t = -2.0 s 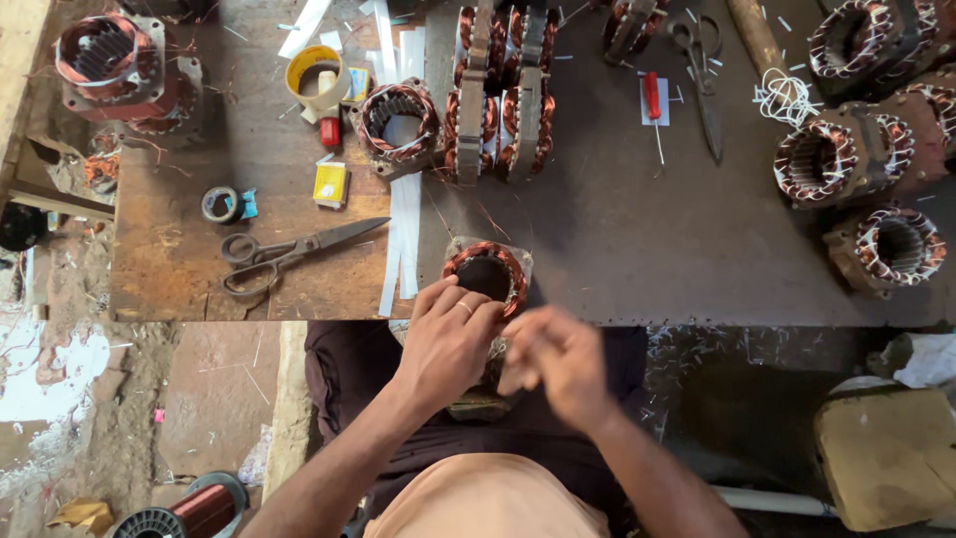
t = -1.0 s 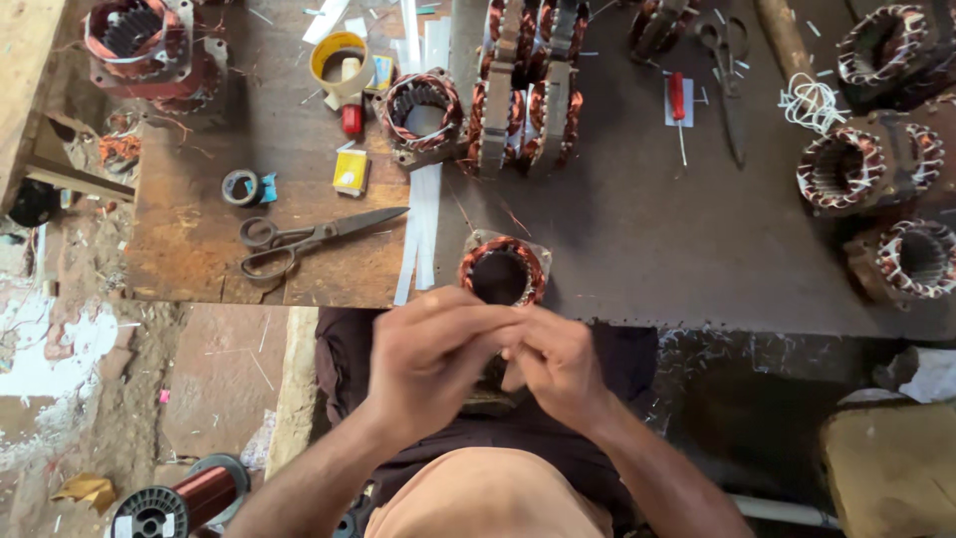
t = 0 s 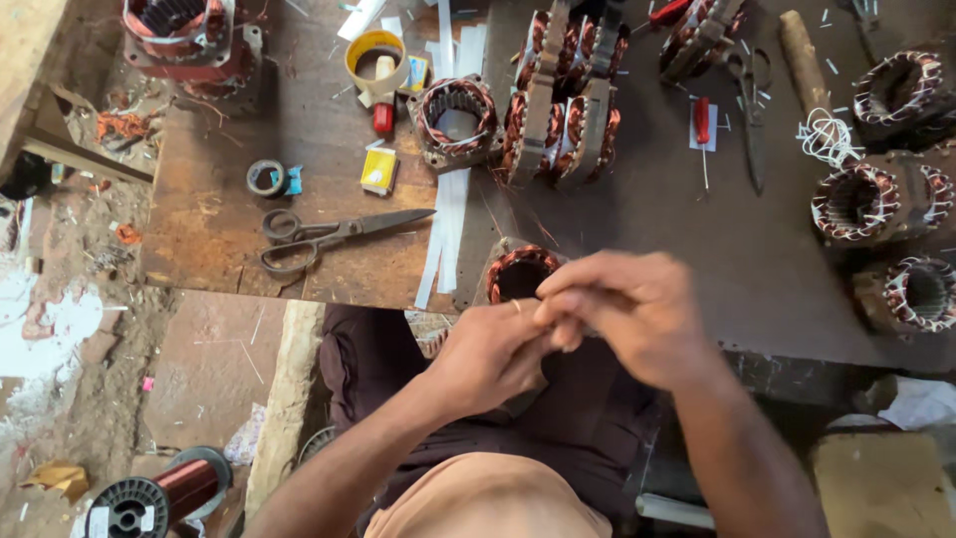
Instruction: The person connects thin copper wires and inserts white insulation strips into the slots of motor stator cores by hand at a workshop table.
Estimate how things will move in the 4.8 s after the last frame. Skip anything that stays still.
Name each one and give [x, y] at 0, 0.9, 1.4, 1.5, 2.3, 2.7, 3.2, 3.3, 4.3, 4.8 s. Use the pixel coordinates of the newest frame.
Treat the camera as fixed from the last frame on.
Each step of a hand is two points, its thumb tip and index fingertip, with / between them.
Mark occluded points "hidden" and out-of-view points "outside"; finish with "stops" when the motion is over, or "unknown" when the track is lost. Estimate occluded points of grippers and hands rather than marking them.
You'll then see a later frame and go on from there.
left hand: [555, 339]/[564, 325] [557, 276]/[574, 266] [527, 285]/[535, 276] [528, 285]/[536, 277] [493, 341]/[491, 323] [531, 366]/[461, 299] [508, 347]/[483, 247] [501, 348]/[481, 241] [562, 469]/[577, 453] [418, 302]/[420, 288]
right hand: [576, 293]/[562, 287] [655, 230]/[633, 225] [580, 261]/[568, 248] [573, 258]/[562, 250] [653, 295]/[645, 271] [615, 311]/[603, 311] [593, 391]/[582, 400] [657, 351]/[642, 357] [557, 360]/[549, 353] [678, 362]/[678, 360]

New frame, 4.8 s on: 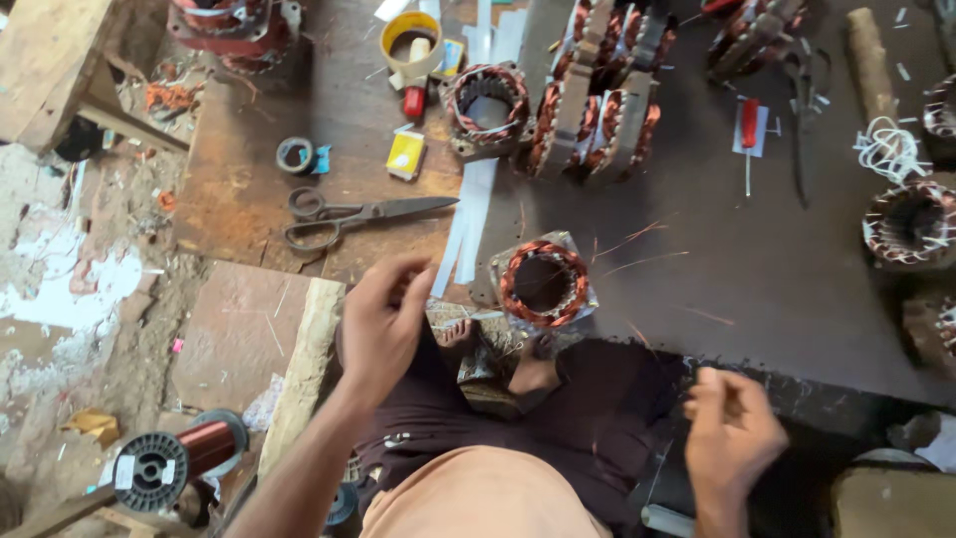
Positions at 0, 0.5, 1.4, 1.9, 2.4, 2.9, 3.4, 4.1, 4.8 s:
white insulation strip: hidden hidden [719, 409] [693, 325] [608, 341] [592, 371] [608, 365] [627, 359] [602, 372]
left hand: [431, 287]/[435, 273] [443, 322]/[459, 300] [503, 356]/[488, 244] [532, 347]/[536, 228] [534, 349]/[558, 245] [534, 349]/[565, 248] [556, 360]/[568, 237] [592, 300]/[567, 225] [595, 312]/[572, 241]
right hand: [699, 372]/[698, 369] [652, 366]/[652, 362] [712, 337]/[718, 320] [700, 234]/[705, 215] [587, 276]/[586, 256] [599, 289]/[579, 257] [610, 280]/[598, 261] [607, 274]/[590, 255] [600, 293]/[592, 268]

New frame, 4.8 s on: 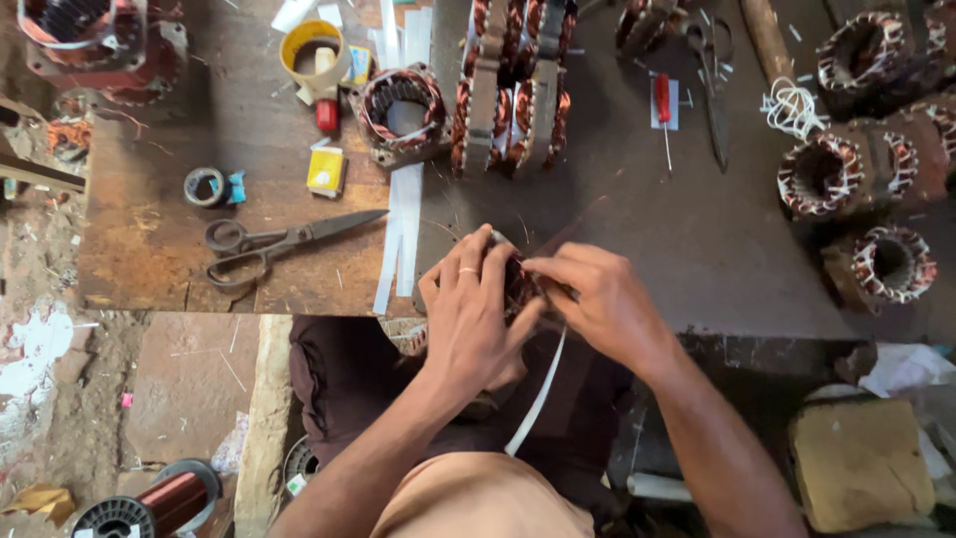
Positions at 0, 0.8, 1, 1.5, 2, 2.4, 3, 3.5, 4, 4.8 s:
square stator core with copper windings and loose leads: [500, 281] [493, 279] [491, 278] [494, 289] [489, 289] [498, 291] [506, 292] [502, 292] [518, 290] [513, 293]
white insulation strip: [554, 366] [565, 347] [570, 349] [574, 363] [559, 371] [548, 385] [572, 373] [526, 373] [641, 426] [562, 384]
left hand: [540, 305]/[506, 238] [512, 363]/[542, 306] [516, 369]/[524, 335] [477, 215]/[484, 214] [474, 371]/[488, 237] [486, 346]/[512, 250] [498, 345]/[517, 253] [495, 346]/[513, 253] [526, 349]/[526, 250] [525, 334]/[524, 250]
right hand: [542, 286]/[530, 263] [565, 295]/[561, 269] [572, 297]/[565, 273] [554, 299]/[555, 275] [546, 288]/[536, 271] [551, 298]/[539, 272] [559, 288]/[550, 262] [549, 293]/[544, 274] [563, 282]/[552, 261] [565, 308]/[553, 266]

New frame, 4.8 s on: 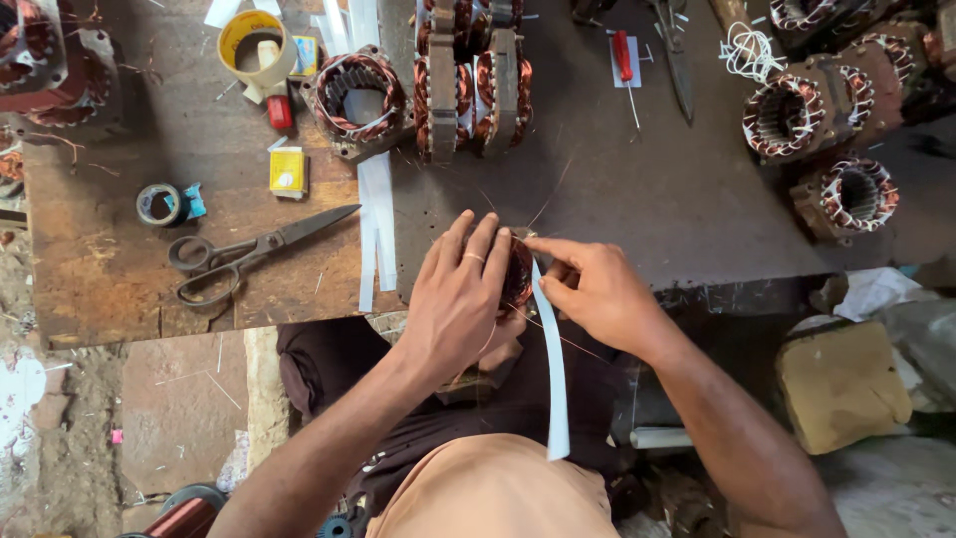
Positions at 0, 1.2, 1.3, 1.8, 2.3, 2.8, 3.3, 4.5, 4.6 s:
square stator core with copper windings and loose leads: [494, 272] [491, 252] [486, 249] [488, 263] stops
white insulation strip: [554, 356] [565, 325] [558, 328] [591, 357] [583, 337] [575, 317] [534, 344] [532, 218] [539, 221]
left hand: [511, 311]/[500, 226] [496, 328]/[472, 214] [471, 319]/[463, 194] [491, 326]/[481, 221] [506, 319]/[487, 211] [480, 222]/[462, 178] [503, 311]/[512, 223] [498, 315]/[490, 222] [501, 313]/[490, 221]
right hand: [547, 280]/[530, 240] [534, 245]/[535, 230] [533, 249]/[535, 235] [529, 249]/[523, 232] [534, 257]/[524, 238] [540, 248]/[524, 228] [532, 296]/[527, 240] [535, 268]/[517, 242] [534, 263]/[522, 241]

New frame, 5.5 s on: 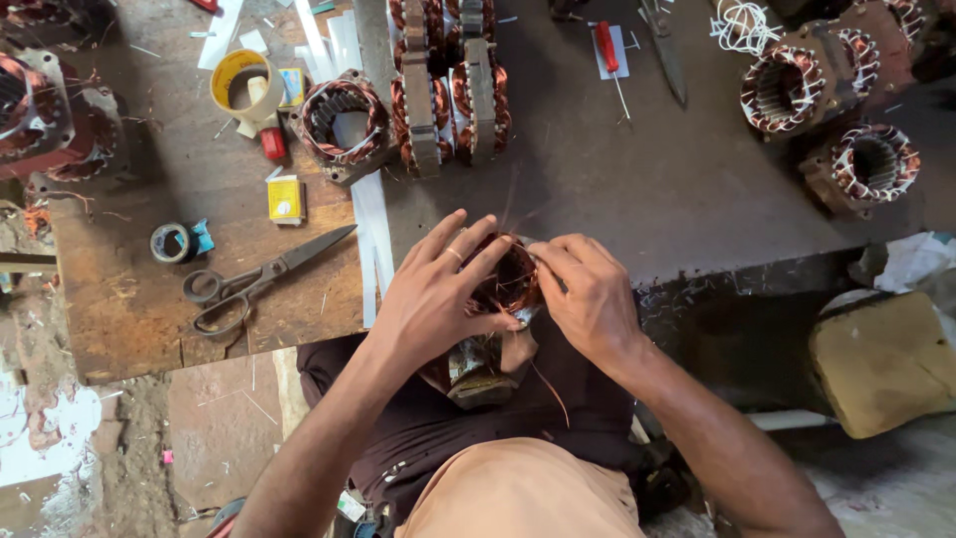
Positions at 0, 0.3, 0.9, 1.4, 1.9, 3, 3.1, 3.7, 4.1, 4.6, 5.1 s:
white insulation strip: hidden hidden [542, 305] hidden hidden hidden hidden hidden [532, 280] hidden hidden
left hand: [513, 330]/[503, 237] [515, 323]/[504, 236] [506, 314]/[502, 235] [510, 333]/[505, 239] [515, 328]/[491, 229] [512, 320]/[503, 237] [512, 320]/[504, 237] [512, 322]/[502, 232] [517, 323]/[500, 233] [528, 278]/[537, 267] [349, 483]/[348, 487]
right hand: [539, 263]/[535, 244] [541, 268]/[530, 245] [537, 267]/[524, 241] [532, 299]/[529, 267] [531, 270]/[528, 251] [544, 274]/[533, 253] [546, 272]/[533, 249] [535, 261]/[529, 248] [548, 283]/[539, 264] [563, 279]/[554, 268] [438, 295]/[477, 196]

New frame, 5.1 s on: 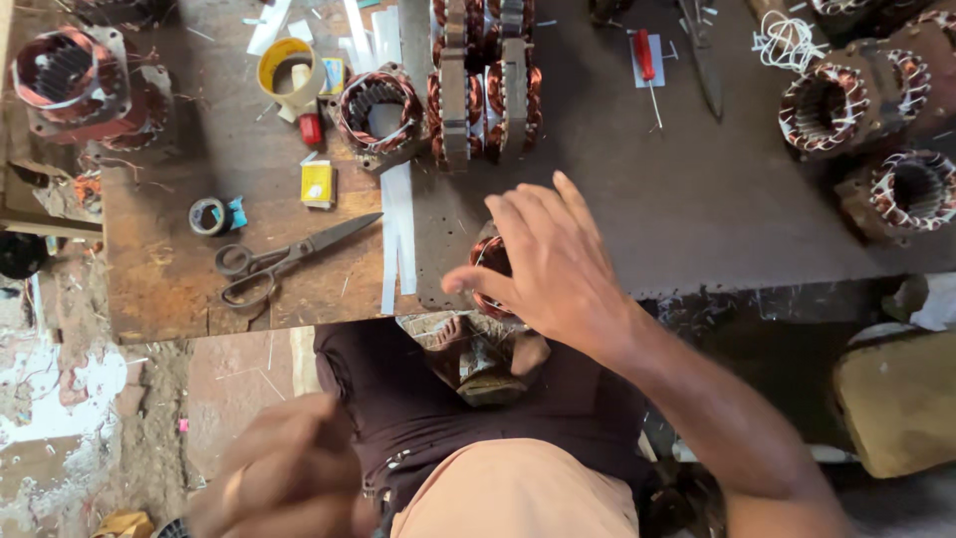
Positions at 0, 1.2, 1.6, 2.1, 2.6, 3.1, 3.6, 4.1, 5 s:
square stator core with copper windings and loose leads: [505, 275] [499, 253] stops
left hand: [356, 462]/[355, 466] [450, 318]/[448, 302] [491, 332]/[496, 321] [514, 334]/[531, 360] [466, 284]/[522, 305] [533, 378]/[539, 379] [502, 345]/[518, 327] [505, 334]/[511, 321] [454, 335]/[453, 315]
right hand: [457, 290]/[502, 195] [541, 297]/[549, 279] [493, 270]/[498, 264] [575, 361]/[562, 359] [541, 362]/[536, 368] [525, 368]/[521, 348] [574, 372]/[574, 366] [545, 306]/[541, 309] [559, 294]/[554, 274]

